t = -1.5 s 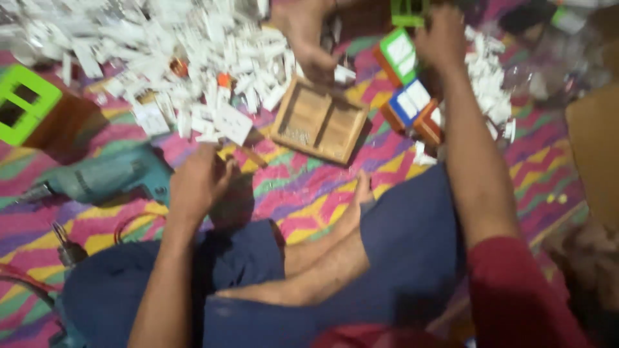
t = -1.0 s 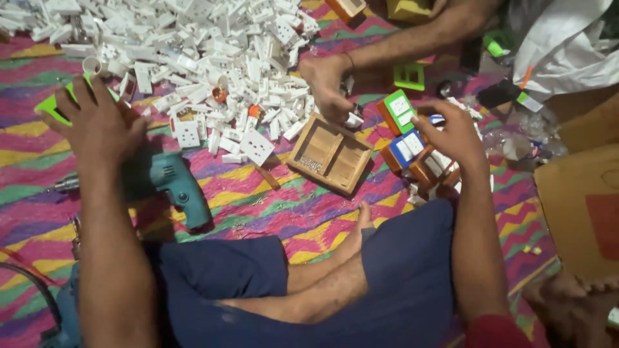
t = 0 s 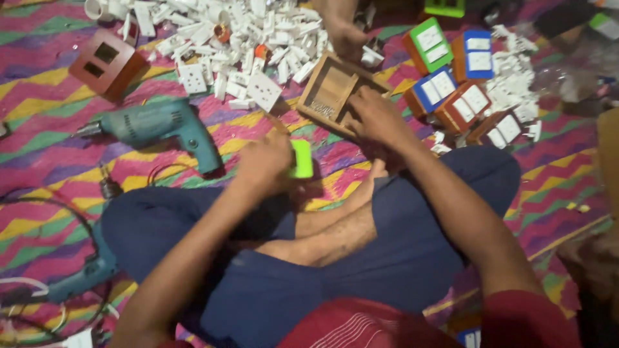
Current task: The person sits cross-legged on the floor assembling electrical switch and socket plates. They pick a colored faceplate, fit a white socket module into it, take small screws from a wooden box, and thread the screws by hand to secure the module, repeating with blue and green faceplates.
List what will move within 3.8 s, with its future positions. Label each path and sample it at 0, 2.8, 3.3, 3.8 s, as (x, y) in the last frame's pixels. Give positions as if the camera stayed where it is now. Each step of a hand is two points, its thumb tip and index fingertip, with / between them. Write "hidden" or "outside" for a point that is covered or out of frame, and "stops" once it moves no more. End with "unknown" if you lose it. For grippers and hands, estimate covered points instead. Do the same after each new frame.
green faceplate: (299, 159) hidden (250, 87) (251, 90)

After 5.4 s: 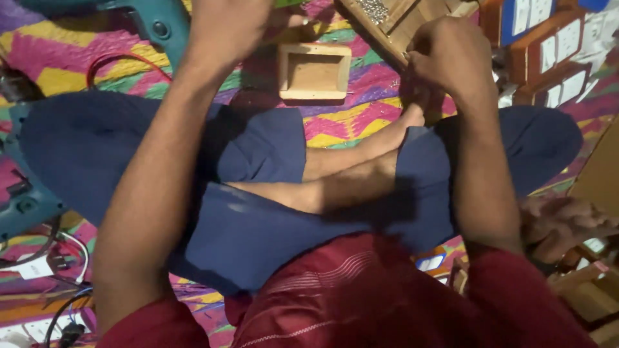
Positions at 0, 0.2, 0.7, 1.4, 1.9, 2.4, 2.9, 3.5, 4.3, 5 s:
green faceplate: (288, 3) (293, 6) (312, 24) (331, 56) (336, 51) (333, 46) (333, 48) (333, 52) (333, 53) (335, 45)
white socket module: hidden hidden (301, 18) (330, 43) (331, 42) (331, 43) (328, 39) (329, 47) (323, 52) (329, 41)
left hand: outside outside/(272, 1) (295, 7)/(287, 13) (339, 53)/(333, 35) (344, 56)/(336, 27) (334, 58)/(336, 19) (333, 48)/(317, 32) (330, 56)/(321, 29) (340, 18)/(318, 23) (333, 23)/outside
right hand: (412, 56)/(416, 47) (409, 56)/(413, 47) (425, 37)/(435, 23) (358, 34)/(357, 29) (354, 39)/(355, 37) (345, 48)/(352, 39) (337, 44)/(343, 33) (339, 52)/(346, 27) (340, 32)/(336, 13) (349, 22)/(340, 22)

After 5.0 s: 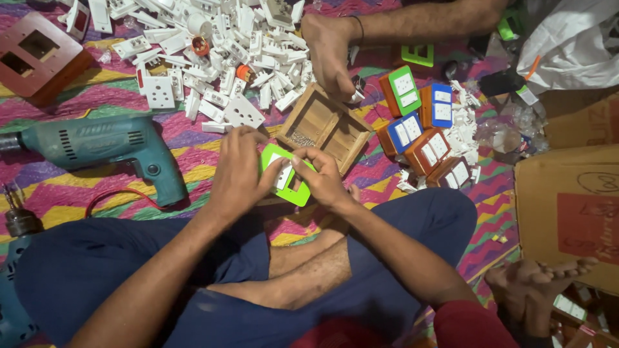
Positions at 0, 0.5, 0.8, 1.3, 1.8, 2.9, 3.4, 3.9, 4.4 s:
green faceplate: (286, 175) (292, 179) (294, 181) (281, 177) (304, 172) (272, 138) (247, 141) (278, 162) (284, 149)
white socket module: (281, 173) (285, 175) (286, 174) (276, 171) (294, 167) (266, 130) (246, 137) (289, 157) (287, 143)
left hand: (281, 162)/(263, 140) (280, 164)/(271, 154) (276, 169)/(283, 159) (278, 159)/(264, 154) (293, 201)/(294, 154) (250, 134)/(253, 136) (220, 126)/(220, 149) (269, 141)/(280, 150) (303, 167)/(284, 140)
right hand: (295, 160)/(289, 160) (300, 155)/(289, 160) (301, 154)/(290, 162) (295, 156)/(284, 161) (308, 147)/(302, 154) (295, 146)/(292, 129) (316, 130)/(319, 128) (301, 137)/(305, 137) (282, 163)/(297, 147)

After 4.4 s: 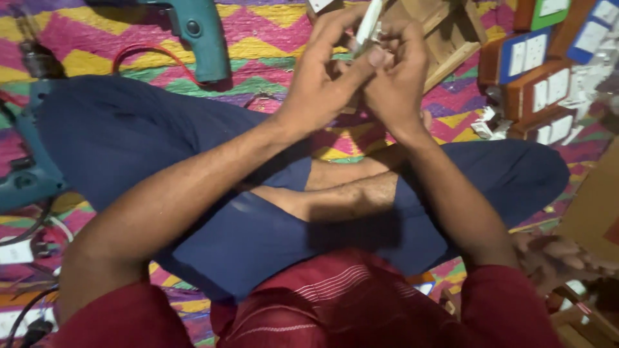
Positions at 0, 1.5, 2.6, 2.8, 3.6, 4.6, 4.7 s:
green faceplate: (362, 31) (363, 25) (364, 25) (363, 24) (360, 23) (356, 22) (345, 24)
white socket module: (368, 23) (366, 22) (367, 22) (366, 21) (361, 20) (361, 17) (353, 17)
left hand: (381, 64)/(367, 16) (372, 49)/(377, 37) (377, 51)/(379, 41) (374, 50)/(378, 40) (369, 48)/(374, 36) (369, 44)/(369, 34) (365, 40)/(366, 38)
right hand: (352, 52)/(378, 32) (385, 38)/(390, 29) (381, 41)/(391, 33) (391, 52)/(394, 34) (454, 52)/(401, 32) (386, 52)/(392, 21) (371, 68)/(382, 20)

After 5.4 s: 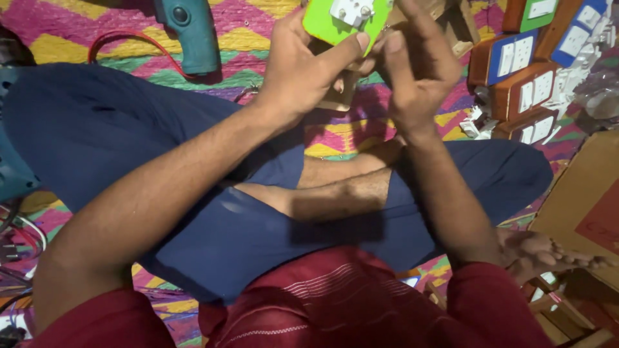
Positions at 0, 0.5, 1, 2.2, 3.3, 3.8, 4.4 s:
green faceplate: (346, 17) (323, 18) (337, 26) (341, 26) (350, 31) (348, 27) (374, 43)
white socket module: (351, 10) (333, 17) (338, 23) (340, 25) (347, 36) (346, 29) (356, 46)
left hand: (363, 37)/(365, 35) (361, 24)/(348, 21) (365, 41)/(352, 30) (360, 50)/(355, 30) (367, 62)/(360, 32) (367, 57)/(361, 33) (345, 64)/(347, 30)
right hand: (394, 40)/(406, 2) (423, 43)/(422, 34) (386, 35)/(402, 28) (387, 41)/(389, 29) (364, 46)/(372, 32) (427, 44)/(384, 38) (410, 30)/(390, 33)

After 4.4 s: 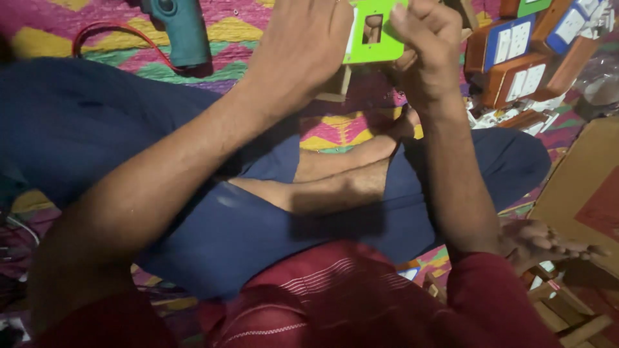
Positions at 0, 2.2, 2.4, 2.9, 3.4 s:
green faceplate: (368, 31) (383, 75) (391, 111) (400, 88) outside
white socket module: (349, 34) (364, 50) (380, 93) (385, 61) outside
left hand: (338, 54)/(339, 17) (353, 82)/(369, 35) (360, 111)/(374, 125) (357, 67)/(360, 49) outside
right hand: (405, 16)/(384, 20) (402, 50)/(408, 40) (400, 66)/(402, 53) (404, 66)/(405, 48) (403, 26)/(419, 6)

